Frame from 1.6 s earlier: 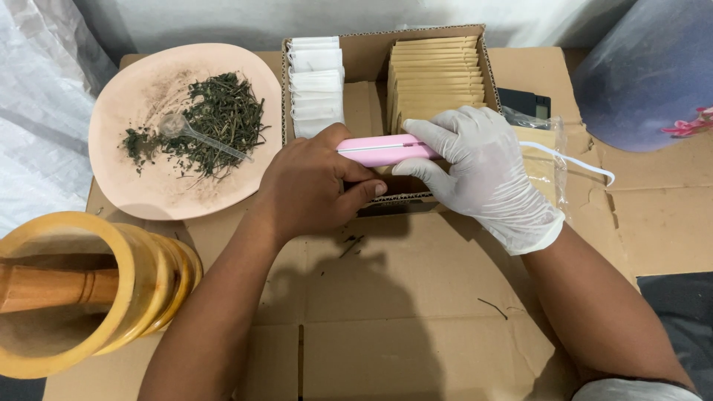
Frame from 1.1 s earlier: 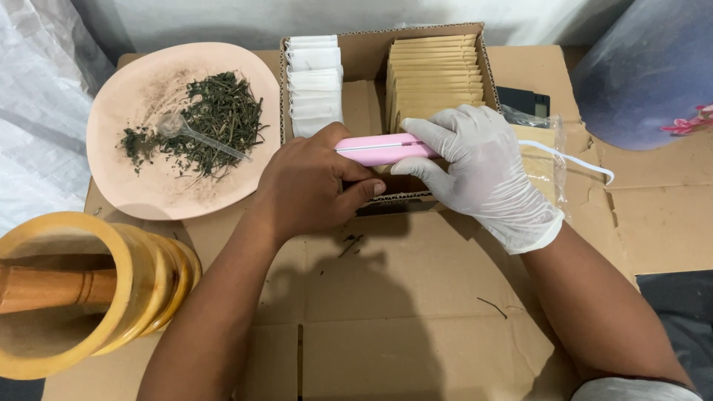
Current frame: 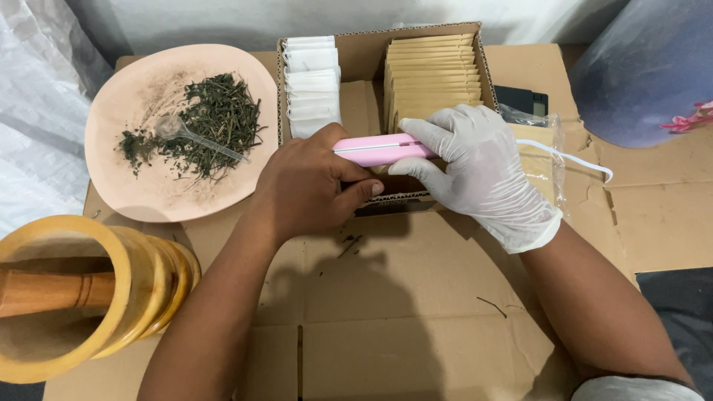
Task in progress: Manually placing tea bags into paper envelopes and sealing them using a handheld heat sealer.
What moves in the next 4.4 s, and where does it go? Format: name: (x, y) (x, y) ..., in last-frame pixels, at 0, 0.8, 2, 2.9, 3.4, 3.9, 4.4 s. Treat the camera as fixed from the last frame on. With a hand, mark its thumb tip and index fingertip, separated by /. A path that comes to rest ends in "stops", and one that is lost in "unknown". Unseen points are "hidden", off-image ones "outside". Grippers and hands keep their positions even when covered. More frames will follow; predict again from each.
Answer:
pink handheld heat sealer: (399, 149) (400, 142) (455, 237) (435, 252) stops
brown paper envelope: (381, 172) (375, 172) (382, 169) (375, 150) (417, 152) (427, 164) (435, 163)
left hand: (380, 187)/(377, 182) (363, 185)/(340, 150) (361, 161)/(355, 155) (341, 128)/(336, 148) (370, 169)/(363, 160) (389, 163)/(391, 136) (412, 208)/(402, 142)
right hand: (393, 159)/(405, 126) (396, 163)/(412, 123) (472, 246)/(466, 238) (405, 178)/(413, 110) (440, 123)/(428, 118) (443, 137)/(421, 135) (440, 132)/(429, 130)

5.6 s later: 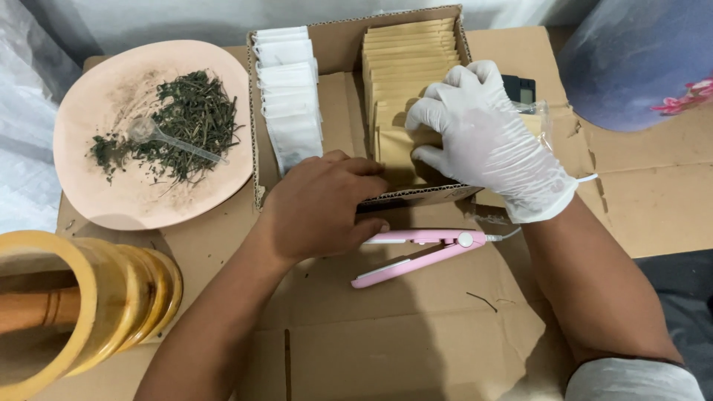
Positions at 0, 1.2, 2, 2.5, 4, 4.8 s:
left hand: (383, 224)/(382, 198) (382, 233)/(379, 176) (400, 214)/(377, 153) (375, 200)/(356, 128) (370, 189)/(366, 157) (302, 147)/(290, 115)
right hand: (422, 147)/(417, 128) (433, 136)/(421, 115) (424, 145)/(413, 134) (405, 154)/(386, 140) (406, 156)/(386, 152) (341, 151)/(318, 130)

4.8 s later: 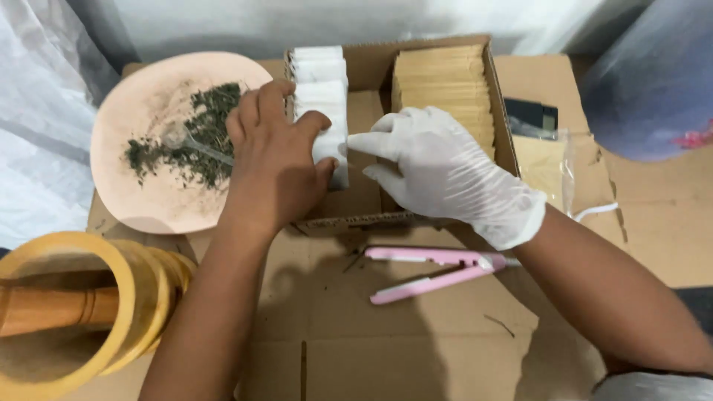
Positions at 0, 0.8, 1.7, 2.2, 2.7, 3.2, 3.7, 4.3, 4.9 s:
pink handheld heat sealer: (439, 270) (439, 270) (439, 270) (439, 270) (439, 270) (410, 273) (404, 283) (453, 169) (423, 171)
white tea bag: (332, 163) (332, 159) (381, 138) (415, 177) (414, 182) (409, 170) (407, 186) (402, 189) (398, 199)
left hand: (330, 163)/(320, 132) (319, 170)/(309, 152) (386, 159)/(364, 107) (393, 180)/(394, 153) (386, 185)/(389, 179) (387, 189)/(389, 182) (374, 192)/(372, 146) (378, 192)/(377, 152) (388, 194)/(380, 149)
right hand: (368, 169)/(348, 148) (344, 174)/(353, 137) (418, 141)/(406, 138) (426, 175)/(416, 168) (421, 179)/(417, 171) (440, 331)/(434, 272) (437, 300)/(417, 269) (466, 202)/(441, 119) (411, 183)/(415, 140)

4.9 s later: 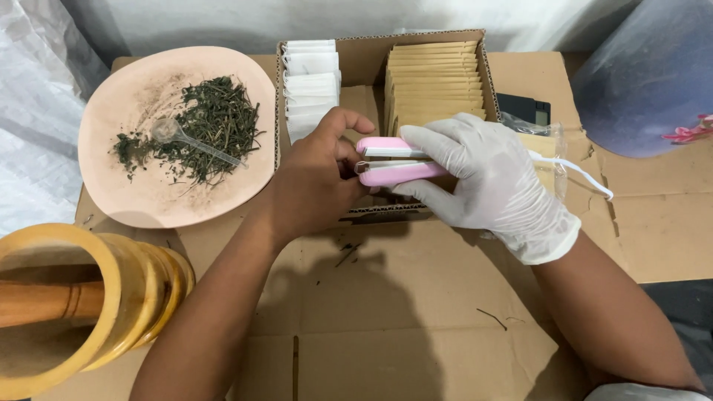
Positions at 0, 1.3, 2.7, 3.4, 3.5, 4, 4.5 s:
white tea bag: (385, 187) (386, 187) (371, 184) (378, 182) (389, 181) stops
left hand: (378, 186)/(370, 140) (379, 198)/(380, 163) (394, 198)/(401, 189) (392, 190)/(376, 164) (381, 180)/(360, 144) (392, 186)/(373, 155) (390, 187)/(373, 158)
right hand: (402, 175)/(405, 130) (399, 176)/(408, 143) (407, 162)/(422, 153) stops

